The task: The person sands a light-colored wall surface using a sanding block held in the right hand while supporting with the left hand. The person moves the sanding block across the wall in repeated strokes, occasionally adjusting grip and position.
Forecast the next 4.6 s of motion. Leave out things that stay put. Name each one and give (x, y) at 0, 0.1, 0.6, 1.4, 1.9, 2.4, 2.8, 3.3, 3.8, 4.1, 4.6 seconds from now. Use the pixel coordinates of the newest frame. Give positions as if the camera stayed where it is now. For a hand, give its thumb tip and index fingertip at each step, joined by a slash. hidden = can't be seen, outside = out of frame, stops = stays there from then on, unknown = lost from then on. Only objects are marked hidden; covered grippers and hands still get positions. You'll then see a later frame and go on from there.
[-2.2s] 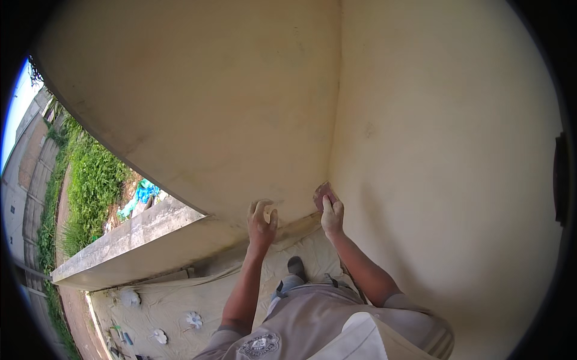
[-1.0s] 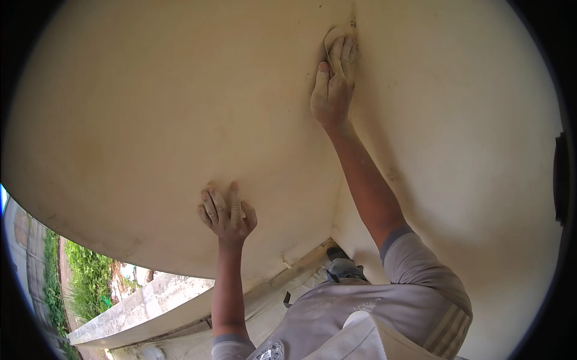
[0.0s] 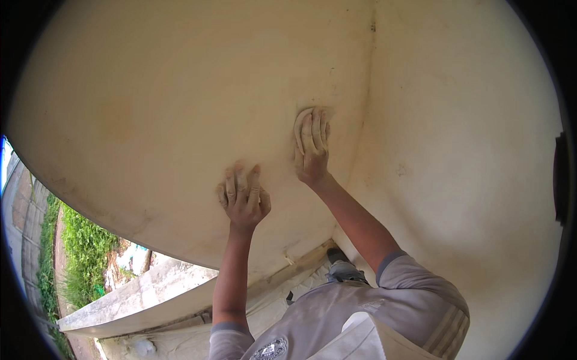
reddish-brown sandpaper with pale backing: (313, 121) (322, 149) (332, 127) (344, 137) (353, 118) (351, 137) (354, 142) (342, 165) (351, 134) (326, 94) (327, 241)
left hand: (256, 187)/(254, 166) (255, 187)/(254, 164) (255, 187)/(255, 165) (255, 187)/(257, 168) (255, 187)/(255, 167) (254, 185)/(255, 165) (256, 183)/(256, 164) (261, 187)/(260, 163) (285, 152)/(293, 122) (314, 87)/(326, 53) (317, 135)/(334, 119)
right hand: (301, 141)/(307, 117) (313, 154)/(320, 132) (321, 140)/(330, 119) (333, 144)/(345, 126) (345, 119)/(356, 103) (345, 142)/(355, 128) (342, 151)/(353, 137) (333, 164)/(342, 152) (339, 141)/(351, 128) (317, 112)/(327, 90) (326, 240)/(325, 236)

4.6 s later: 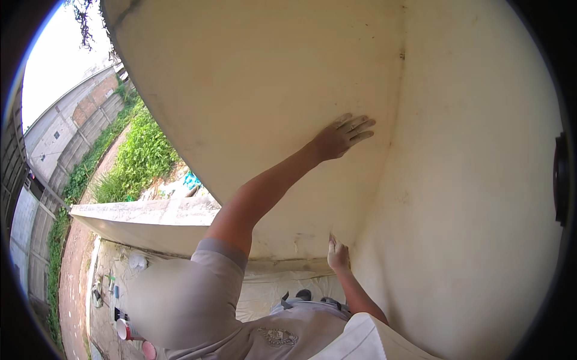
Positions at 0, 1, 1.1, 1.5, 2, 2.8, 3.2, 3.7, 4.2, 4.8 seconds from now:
reddish-brown sandpaper with pale backing: (332, 241) (356, 233) (353, 229) (339, 247) (357, 246) (348, 125) (336, 98) (326, 256) (308, 301) (308, 301)
left hand: (354, 141)/(371, 132) (253, 184)/(230, 178) (256, 184)/(233, 177) (331, 160)/(325, 135) (323, 156)/(330, 138) (277, 173)/(274, 155) (278, 174)/(276, 153) (301, 220)/(311, 218) (255, 293)/(259, 293) outside
right hand: (332, 239)/(333, 237) (353, 234)/(352, 245) (350, 230)/(349, 239) (338, 247)/(338, 246) (357, 244)/(361, 237) (322, 143)/(325, 127) (301, 129)/(302, 110) (310, 169)/(310, 155) (376, 277)/(375, 276) (313, 294)/(313, 292)

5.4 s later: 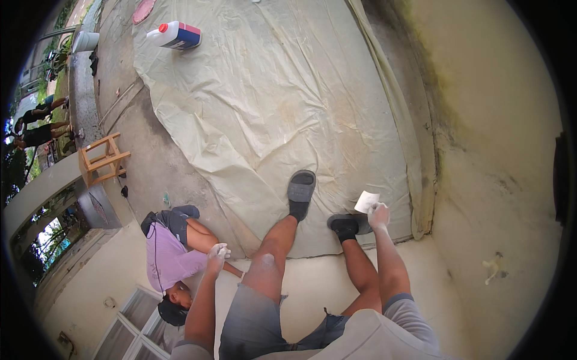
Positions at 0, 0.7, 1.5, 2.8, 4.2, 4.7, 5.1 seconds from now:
reddish-brown sandpaper with pale backing: (367, 202) (283, 164) hidden (462, 355) hidden hidden hidden
left hand: (224, 247)/(226, 243) (171, 185)/(191, 177) unknown
right hand: (373, 208)/(374, 208) (320, 160)/(298, 152) unknown

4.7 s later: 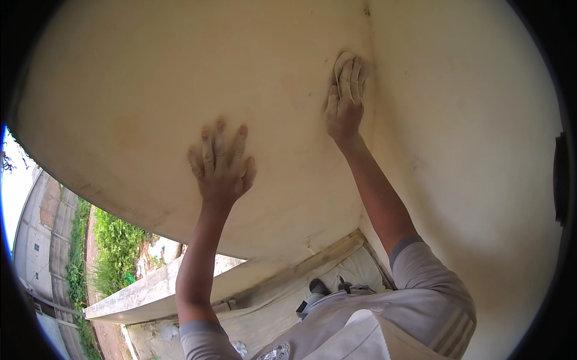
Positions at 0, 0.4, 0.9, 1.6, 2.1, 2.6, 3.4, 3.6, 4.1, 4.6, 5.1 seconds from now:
reddish-brown sandpaper with pale backing: (349, 69) (353, 99) (323, 78) (324, 102) (325, 71) (302, 76) (324, 137) (304, 157) (341, 159) (347, 158) (295, 170)
left hand: (249, 156)/(240, 128) (250, 154)/(241, 126) (248, 158)/(241, 131) (248, 157)/(243, 129) (248, 158)/(241, 130) (245, 158)/(239, 130) (241, 156)/(232, 128) (243, 153)/(234, 125) (240, 152)/(230, 124) (242, 154)/(232, 125) (211, 185)/(201, 166)
right hand: (332, 95)/(345, 70) (336, 115)/(348, 91) (300, 108)/(313, 80) (306, 116)/(311, 90) (304, 98)/(312, 70) (290, 108)/(292, 79) (308, 155)/(318, 133) (298, 168)/(303, 147) (328, 164)/(339, 146) (328, 162)/(342, 144) (288, 187)/(285, 168)

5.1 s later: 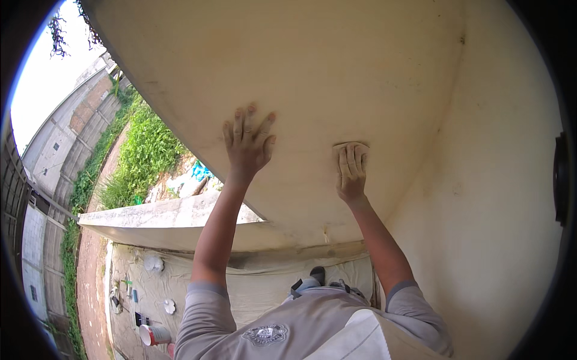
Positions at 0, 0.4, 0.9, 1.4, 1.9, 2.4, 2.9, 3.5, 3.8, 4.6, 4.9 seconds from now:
reddish-brown sandpaper with pale backing: (351, 153) (357, 217) (366, 239) (368, 216) (337, 219) (339, 229) (389, 208) (376, 134) (346, 146) (340, 94) (319, 132)
left hand: (272, 134)/(270, 113) (263, 162)/(239, 146) (278, 134)/(251, 113) (276, 168)/(252, 153) (294, 149)/(290, 127) (385, 125)/(401, 113) (358, 123)/(377, 101) (286, 159)/(296, 144) (287, 155)/(303, 139) (286, 165)/(289, 146) (275, 168)/(274, 147)
right hand: (338, 165)/(343, 147) (357, 220)/(357, 205) (368, 235)/(365, 230) (368, 218)/(369, 207) (338, 221)/(339, 208) (340, 230)/(342, 217) (386, 210)/(395, 195) (358, 144)/(376, 124) (332, 156)/(340, 135) (317, 120)/(326, 94) (305, 148)/(305, 128)

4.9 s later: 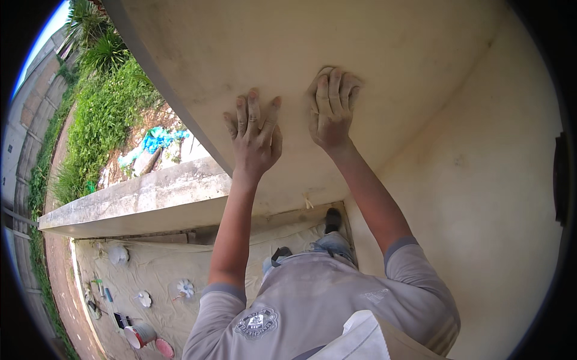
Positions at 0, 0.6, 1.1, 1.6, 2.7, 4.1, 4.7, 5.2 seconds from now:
reddish-brown sandpaper with pale backing: (335, 87) (337, 70) (333, 77) (322, 89) (327, 42) (315, 23) (346, 47) (350, 79)
left hand: (276, 126)/(278, 100) (283, 130)/(284, 101) (280, 131)/(281, 98) (274, 132)/(275, 98) (274, 119)/(262, 89) (287, 110)/(276, 82) (284, 110)/(280, 82) (292, 109)/(291, 78)
right hand: (314, 104)/(321, 81) (312, 95)/(323, 68) (310, 99)/(315, 75) (312, 105)/(304, 84) (332, 69)/(308, 55) (330, 66)/(308, 46) (340, 70)/(330, 44) (342, 98)/(337, 75)

